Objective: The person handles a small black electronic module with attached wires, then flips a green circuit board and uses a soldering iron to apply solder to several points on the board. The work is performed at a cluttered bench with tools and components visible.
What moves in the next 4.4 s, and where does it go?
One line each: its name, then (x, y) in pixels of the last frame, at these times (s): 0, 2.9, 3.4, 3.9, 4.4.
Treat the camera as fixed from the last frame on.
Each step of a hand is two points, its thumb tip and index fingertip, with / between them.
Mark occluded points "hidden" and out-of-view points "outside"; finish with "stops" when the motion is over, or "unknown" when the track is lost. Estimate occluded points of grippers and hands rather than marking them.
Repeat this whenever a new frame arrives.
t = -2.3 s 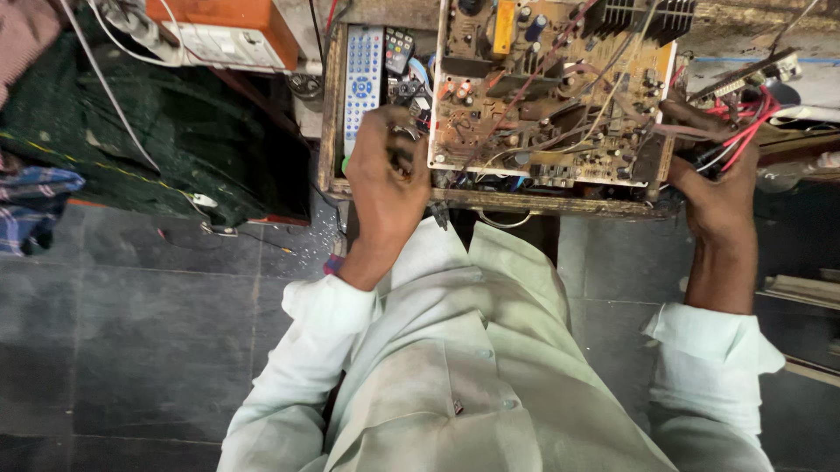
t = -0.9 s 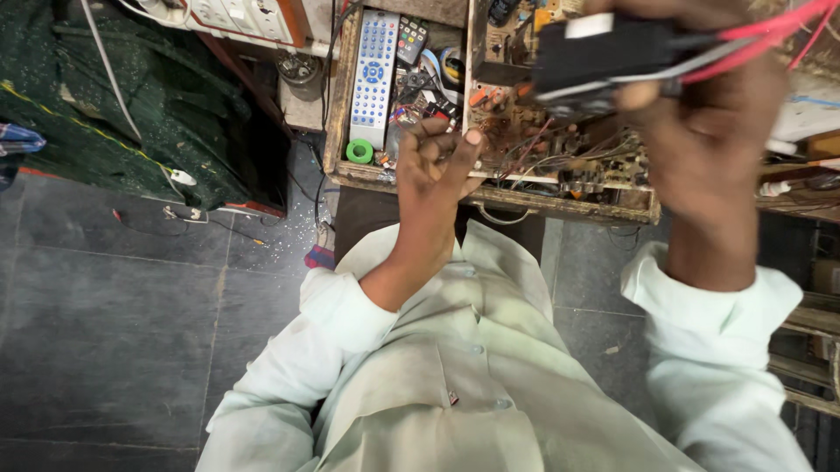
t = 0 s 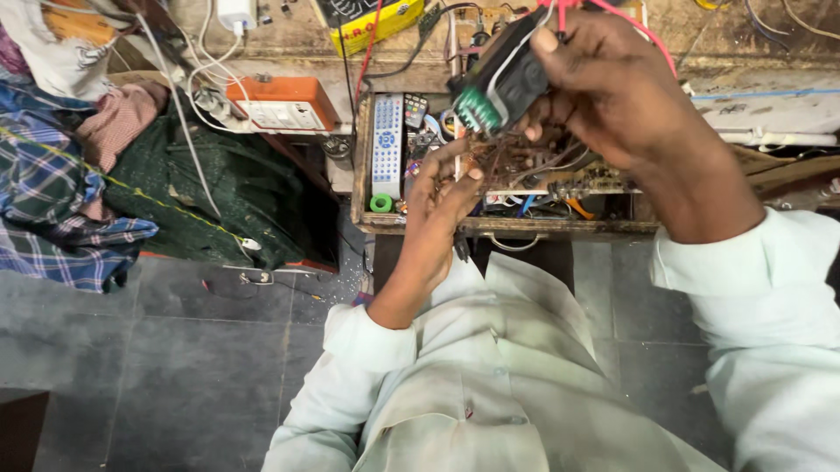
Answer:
large circuit board with components: (532, 147) (572, 126) (580, 128) (561, 105) (519, 68)
black flyback transformer with red wires: (505, 79) (522, 88) (523, 94) (525, 101) (513, 107)
left hand: (474, 177)/(464, 146) (514, 154)/(461, 122) (517, 157)/(462, 125) (512, 156)/(460, 127) (497, 156)/(452, 125)
right hand: (546, 48)/(514, 67) (529, 49)/(539, 68) (530, 73)/(549, 59) (521, 104)/(550, 64) (540, 120)/(550, 81)

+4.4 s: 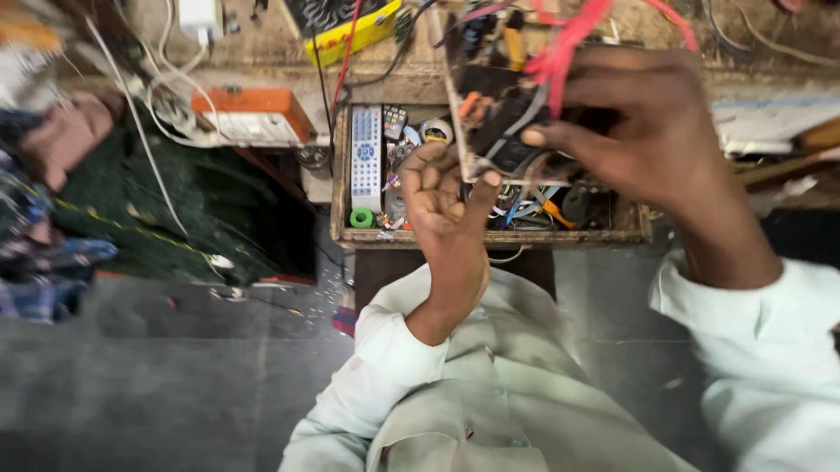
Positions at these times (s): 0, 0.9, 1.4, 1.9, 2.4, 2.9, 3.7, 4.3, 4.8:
large circuit board with components: (518, 85) (502, 99) (513, 94) (515, 103) (511, 108) (491, 100) (480, 96) (486, 93) (491, 91)
black flyback transformer with red wires: (514, 128) (514, 151) (530, 167) (533, 168) (533, 174) (576, 152) (547, 146) (533, 143) (496, 146)
left hand: (495, 176)/(446, 143) (477, 181)/(483, 165) (492, 194)/(505, 171) (495, 195)/(504, 174) (491, 192)/(501, 177) (488, 183)/(491, 166) (487, 180)/(492, 163) (491, 175)/(500, 157) (484, 176)/(497, 154)
right hand: (543, 141)/(555, 103) (540, 152)/(538, 115) (564, 168)/(558, 132) (569, 169)/(558, 143) (571, 172)/(556, 146) (589, 146)/(608, 116) (547, 156)/(575, 108) (532, 162)/(555, 105) (499, 159)/(519, 113)

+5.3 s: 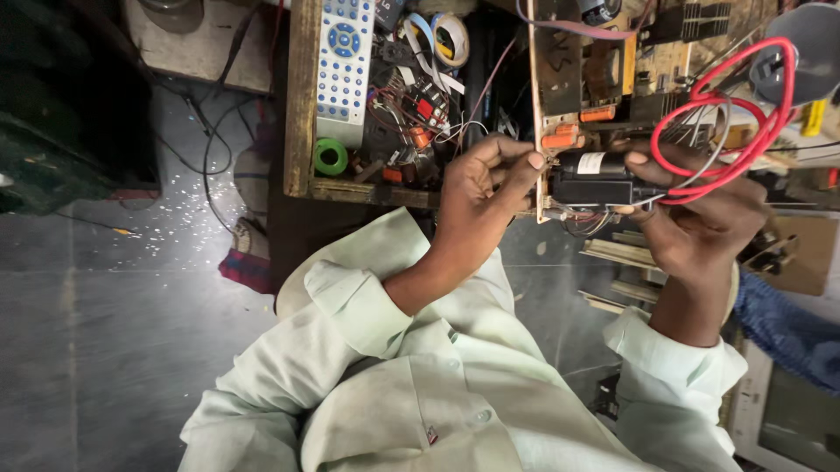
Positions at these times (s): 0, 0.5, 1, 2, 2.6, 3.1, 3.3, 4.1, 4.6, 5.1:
large circuit board with components: (604, 76) (600, 102) (604, 110) (592, 105) (601, 98) (634, 90) (636, 94) (665, 95) (654, 85) (675, 84)
black flyback transformer with red wires: (596, 180) (581, 193) (569, 187) (559, 182) (601, 178) (639, 167) (650, 169) (662, 165) (774, 155) (811, 151)
left hand: (536, 162)/(540, 161) (534, 177)/(527, 174) (543, 172)/(554, 151) (518, 174)/(534, 154) (556, 207)/(549, 156) (583, 214)/(573, 157) (598, 218)/(584, 166) (610, 215)/(602, 159) (603, 214)/(592, 161) (605, 219)/(593, 161)
right hand: (618, 194)/(641, 156) (615, 212)/(620, 179) (593, 207)/(594, 193) (594, 206)/(594, 183) (628, 193)/(643, 154) (665, 191)/(687, 140) (673, 187)/(706, 136) (696, 180)/(721, 146) (836, 156)/(819, 130) outside/(831, 130)

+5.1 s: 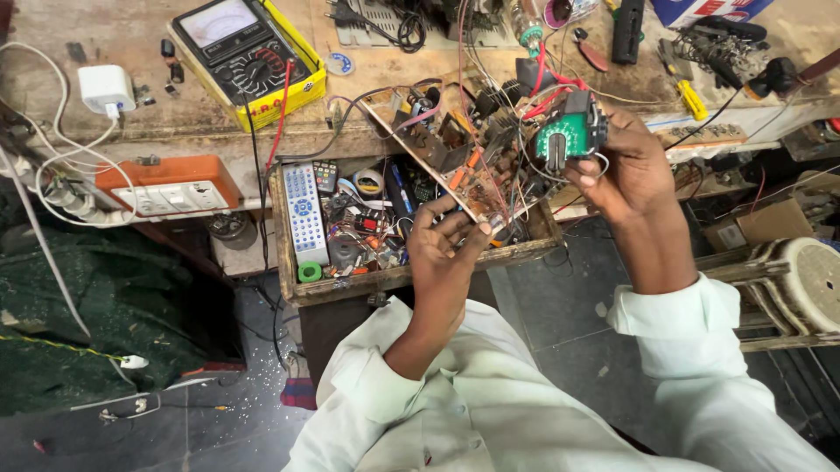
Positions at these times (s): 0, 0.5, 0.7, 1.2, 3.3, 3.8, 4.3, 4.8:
large circuit board with components: (466, 144) (458, 145) (458, 152) (440, 164) (464, 151) (477, 144) stops
black flyback transformer with red wires: (571, 131) (519, 157) (537, 141) (493, 132) hidden (450, 111) stops
left hand: (488, 231)/(461, 202) (480, 233)/(457, 203) (450, 228)/(432, 198) (426, 195)/(395, 186) (429, 178)/(403, 152) (438, 174)/(413, 143) stops
right hand: (596, 123)/(570, 116) (544, 144)/(537, 118) (553, 129)/(554, 114) (489, 146)/(492, 127) unknown

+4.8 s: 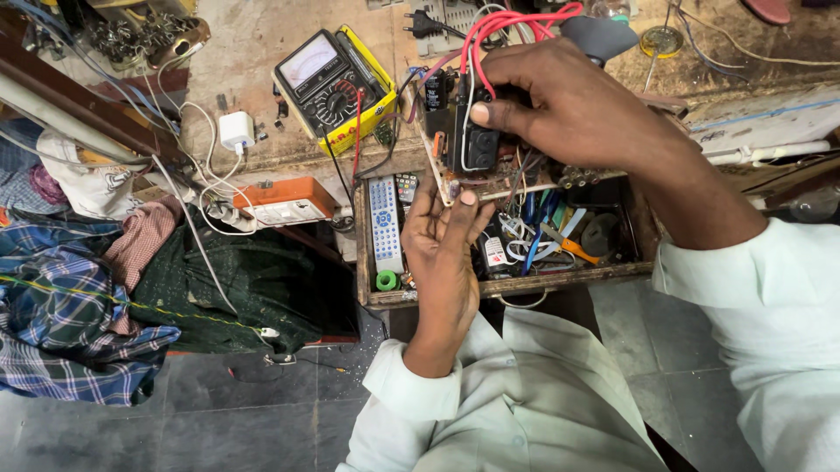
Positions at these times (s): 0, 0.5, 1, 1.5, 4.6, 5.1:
large circuit board with components: (512, 157) (517, 155) (513, 157) (516, 160) (502, 155) (461, 148)
black flyback transformer with red wires: (472, 134) (474, 134) (474, 140) (473, 139) (462, 138) (495, 183)
left hand: (467, 196)/(447, 161) (468, 200)/(445, 161) (468, 201)/(444, 162) (470, 204)/(445, 162) (458, 194)/(439, 156) (494, 233)/(453, 186)
right hand: (474, 120)/(505, 99) (474, 119)/(506, 100) (475, 123)/(499, 103) (477, 127)/(493, 102) (480, 118)/(493, 107) (517, 183)/(495, 149)

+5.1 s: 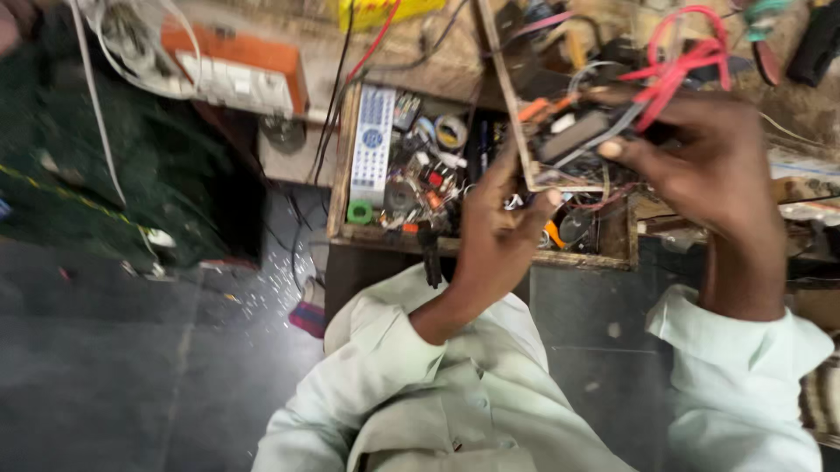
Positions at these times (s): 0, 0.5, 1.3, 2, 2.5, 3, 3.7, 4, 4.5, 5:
large circuit board with components: (571, 79) (573, 85) (562, 88) (574, 115) (574, 131) (573, 143) (583, 146) (583, 146) (578, 145) (580, 151)
black flyback transformer with red wires: (584, 138) (607, 142) (613, 153) (598, 196) (581, 210) (570, 217) (577, 217) (567, 216) (568, 212) (578, 227)
left hand: (559, 191)/(529, 120) (570, 207)/(534, 136) (557, 197)/(532, 144) (558, 223)/(553, 188) (552, 233)/(549, 201) (544, 238)/(538, 213) (547, 240)/(537, 222) (543, 242)/(535, 217) (547, 238)/(541, 209) (545, 250)/(543, 200)
right hand: (609, 148)/(608, 99) (622, 151)/(638, 104) (626, 167)/(648, 128) (603, 209)/(631, 165) (584, 225)/(609, 183) (577, 230)/(599, 191) (579, 230)/(604, 196) (568, 232)/(590, 199) (566, 237)/(580, 191) (750, 217)/(766, 176)

